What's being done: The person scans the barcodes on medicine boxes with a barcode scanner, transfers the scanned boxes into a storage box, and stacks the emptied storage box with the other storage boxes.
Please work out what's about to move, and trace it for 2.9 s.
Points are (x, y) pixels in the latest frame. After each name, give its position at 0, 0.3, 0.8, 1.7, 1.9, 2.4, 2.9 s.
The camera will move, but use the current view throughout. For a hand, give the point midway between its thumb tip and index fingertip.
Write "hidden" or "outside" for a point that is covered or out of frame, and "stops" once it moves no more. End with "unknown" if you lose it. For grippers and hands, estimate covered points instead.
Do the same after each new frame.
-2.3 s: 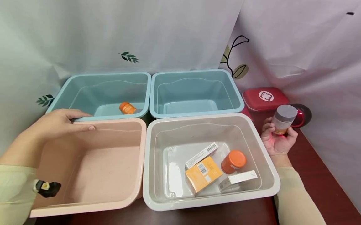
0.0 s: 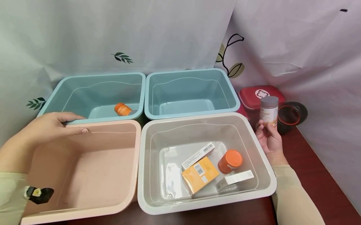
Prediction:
white and orange medicine bottle with grey cap: (269, 111) (274, 111) (281, 111) (278, 109) (275, 100) (265, 73) hidden
right hand: (268, 121) (272, 116) (276, 116) (276, 113) (276, 105) (275, 74) unknown

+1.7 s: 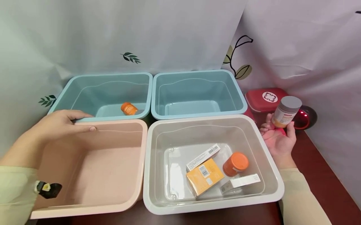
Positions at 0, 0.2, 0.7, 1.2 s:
white and orange medicine bottle with grey cap: (286, 112) (283, 103) (275, 75) hidden
right hand: (284, 116) (285, 108) (285, 76) unknown

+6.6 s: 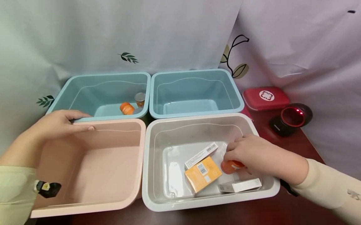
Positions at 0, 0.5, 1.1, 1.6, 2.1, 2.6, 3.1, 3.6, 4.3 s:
orange medicine bottle: (231, 165) (227, 164) (222, 153) (221, 147) (242, 128) (272, 118) (283, 118) (285, 119) (286, 119)
right hand: (232, 171) (231, 166) (222, 157) (224, 149) (252, 129) (280, 121) (283, 122) (283, 124) (286, 122)

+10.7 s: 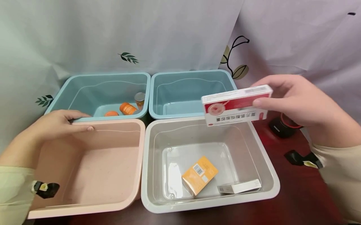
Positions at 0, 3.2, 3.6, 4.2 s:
red and white medicine box: (236, 106) hidden hidden (227, 79)

